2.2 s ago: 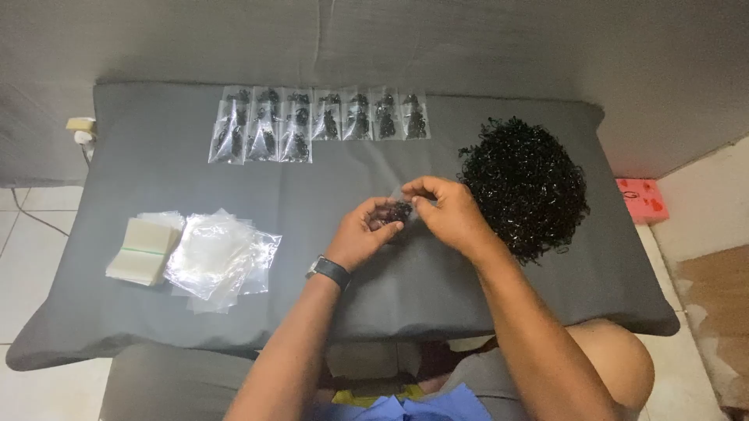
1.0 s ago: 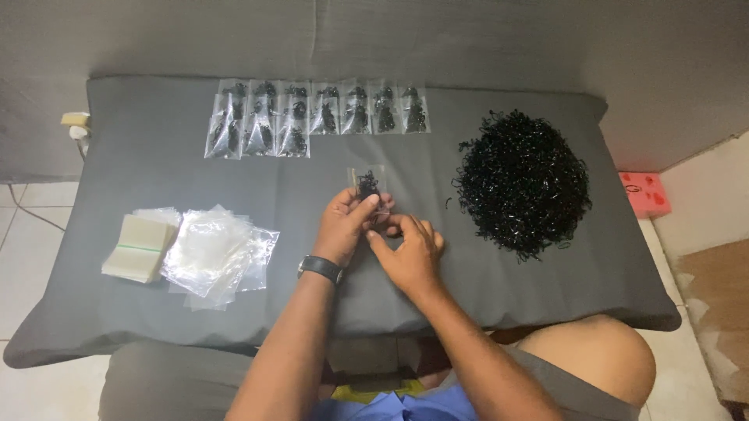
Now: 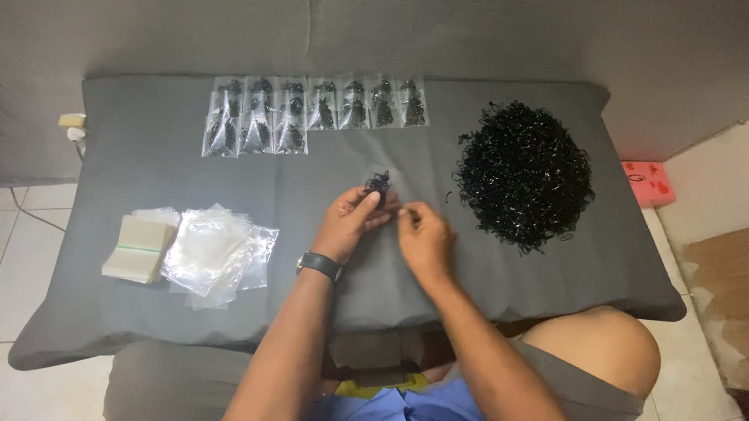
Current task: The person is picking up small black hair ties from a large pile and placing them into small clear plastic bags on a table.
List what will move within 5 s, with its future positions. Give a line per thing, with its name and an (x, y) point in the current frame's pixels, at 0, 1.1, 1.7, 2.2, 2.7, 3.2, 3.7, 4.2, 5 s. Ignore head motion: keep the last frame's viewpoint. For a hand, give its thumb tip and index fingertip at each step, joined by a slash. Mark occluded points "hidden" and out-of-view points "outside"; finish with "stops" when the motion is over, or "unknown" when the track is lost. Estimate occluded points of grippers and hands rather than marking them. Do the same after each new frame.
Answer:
small clear plastic bag filled with black hair ties: (378, 189) (395, 204) (397, 204) (376, 198) (375, 202) (317, 141) (322, 132) stops
left hand: (384, 194)/(389, 192) (404, 222)/(401, 200) (406, 223)/(405, 201) (376, 192)/(382, 192) (377, 195)/(380, 188) (316, 132)/(311, 137) (355, 169)/(341, 145) (363, 173)/(349, 148) (283, 242)/(277, 216)
right hand: (407, 214)/(406, 212) (407, 187)/(405, 179) (406, 190)/(397, 176) (465, 195)/(462, 181) (415, 219)/(434, 195) (411, 222)/(418, 204) (410, 221)/(418, 203) (413, 219)/(433, 195) (418, 222)/(441, 198)

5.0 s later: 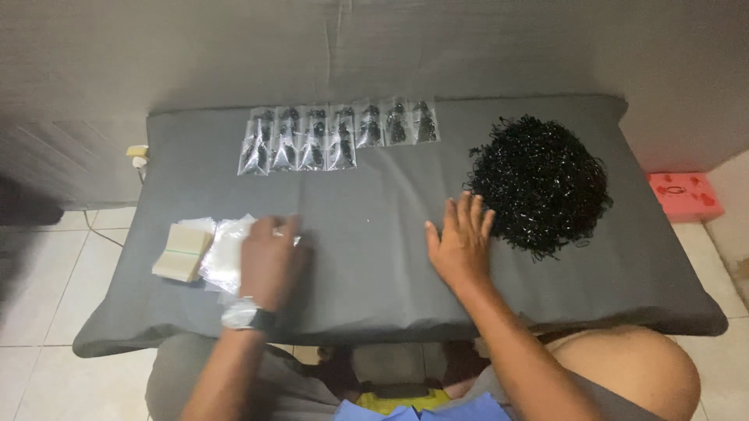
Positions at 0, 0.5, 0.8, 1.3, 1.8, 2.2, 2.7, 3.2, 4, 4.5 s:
small clear plastic bag: hidden hidden hidden (232, 250) (238, 238) (430, 237) (439, 234) (435, 236) (419, 234) (417, 227)
left hand: (303, 245)/(298, 221) (267, 253)/(265, 244) (254, 255)/(251, 240) (236, 256)/(232, 235) (246, 242)/(232, 218) (424, 240)/(413, 217) (438, 226)/(433, 227) (425, 230)/(422, 228) (418, 241)/(404, 198) (425, 253)/(403, 197)
right hand: (428, 226)/(451, 204) (472, 242)/(473, 227) (488, 232)/(480, 215) (511, 218)/(505, 205) (459, 239)/(452, 226) (432, 241)/(431, 239) (447, 226)/(447, 225) (457, 224)/(456, 221) (422, 233)/(415, 227) (420, 227)/(407, 223)

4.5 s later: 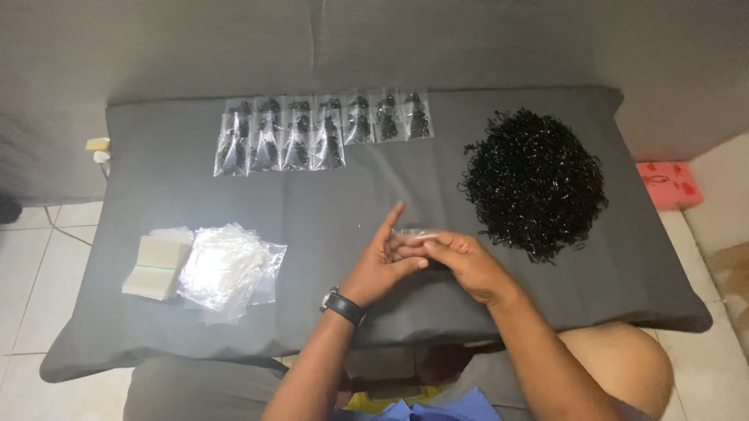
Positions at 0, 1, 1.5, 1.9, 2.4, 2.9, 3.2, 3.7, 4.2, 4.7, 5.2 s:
small clear plastic bag: (413, 240) (414, 216) (415, 217) (415, 217) (415, 220) (415, 223) (414, 221) (412, 220) (415, 221) (414, 223) (408, 220)
left hand: (422, 266)/(397, 205) (418, 231)/(402, 194) (422, 234)/(409, 196) (424, 235)/(409, 196) (422, 233)/(404, 195) (423, 234)/(408, 197) (424, 236)/(408, 198) (423, 234)/(405, 199) (426, 235)/(407, 198) (426, 236)/(411, 200) (420, 231)/(401, 197)
right hand: (417, 241)/(404, 236) (510, 212)/(514, 209) (438, 206)/(436, 201) (440, 204)/(436, 193) (511, 211)/(515, 205) (450, 208)/(452, 201) (442, 208)/(440, 205) (494, 201)/(509, 183) (467, 205)/(471, 199) (441, 208)/(436, 203) (448, 193)/(440, 181)

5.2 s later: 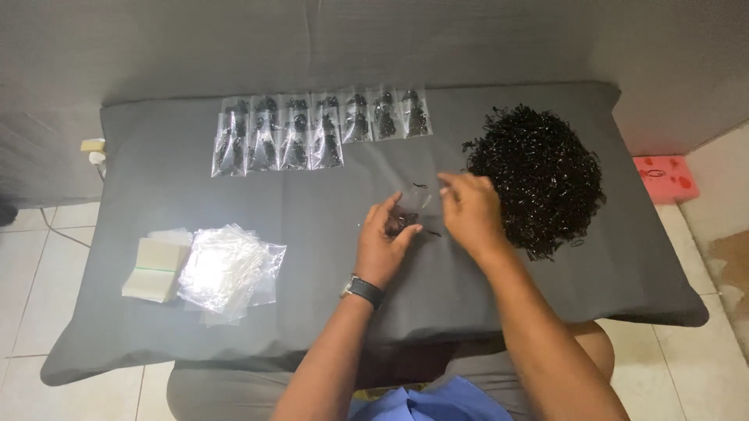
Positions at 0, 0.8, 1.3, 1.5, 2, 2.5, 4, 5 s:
small clear plastic bag: (406, 218) (411, 216) (410, 216) (411, 216) (410, 215) (405, 218) (419, 241) (423, 242)
left hand: (419, 228)/(398, 194) (422, 230)/(400, 195) (423, 231)/(404, 195) (424, 231)/(404, 196) (423, 232)/(403, 197) (421, 230)/(398, 194) (425, 252)/(425, 232) (427, 255)/(430, 234)
right hand: (446, 191)/(437, 178) (488, 200)/(488, 194) (432, 200)/(432, 189) (433, 200)/(432, 190) (433, 196)/(430, 189) (368, 320)/(328, 260) (484, 211)/(485, 200) (458, 226)/(439, 224)

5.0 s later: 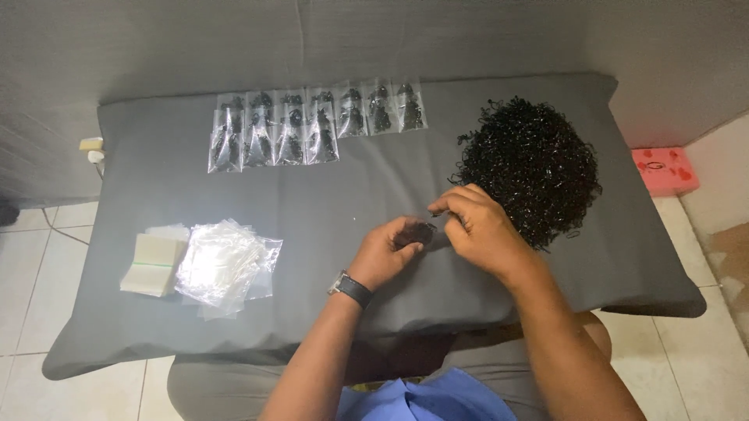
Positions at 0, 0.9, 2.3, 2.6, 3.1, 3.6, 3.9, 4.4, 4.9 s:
small clear plastic bag: (418, 234) (396, 223) (396, 227) (389, 225) (395, 225) (406, 232) stops
left hand: (421, 246)/(425, 226) (408, 231)/(404, 213) (410, 239)/(408, 218) (403, 236)/(400, 216) (403, 238)/(403, 218) (410, 243)/(415, 223) stops
right hand: (451, 216)/(432, 214) (434, 219)/(430, 207) (432, 224)/(422, 214) (433, 229)/(443, 206) (510, 201)/(512, 192) (471, 204)/(469, 193) (425, 219)/(421, 214) (475, 200)/(482, 182) (492, 197)/(493, 192)

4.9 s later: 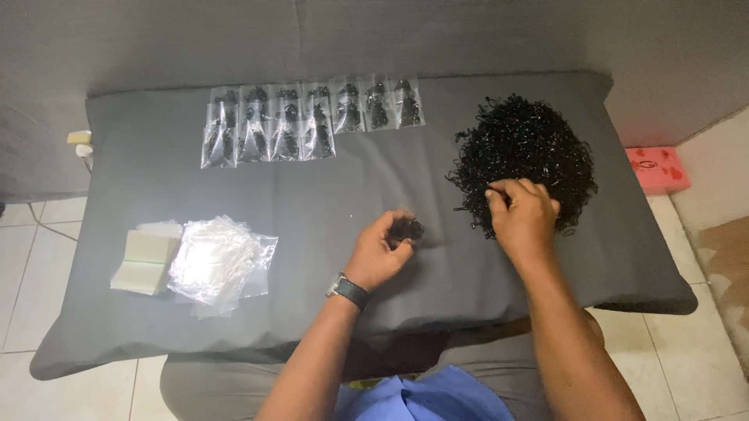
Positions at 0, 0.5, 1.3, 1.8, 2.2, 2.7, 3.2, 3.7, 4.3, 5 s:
small clear plastic bag: (405, 230) (407, 231) (405, 229) (406, 231) (366, 229) (336, 239) (323, 236) (341, 230) (396, 234) (400, 234)
left hand: (410, 243)/(413, 218) (411, 244)/(415, 217) (413, 241)/(416, 215) (411, 242)/(415, 218) (378, 238)/(374, 213) (336, 230)/(336, 221) (329, 228)/(320, 215) (360, 230)/(346, 209) (410, 248)/(403, 203) (411, 250)/(406, 204)
right hand: (491, 196)/(492, 190) (423, 212)/(420, 205) (434, 219)/(416, 207) (422, 207)/(413, 195) (374, 236)/(366, 202) (343, 237)/(337, 202) (323, 245)/(311, 207) (441, 207)/(450, 184) (478, 194)/(478, 179) (419, 212)/(412, 196)

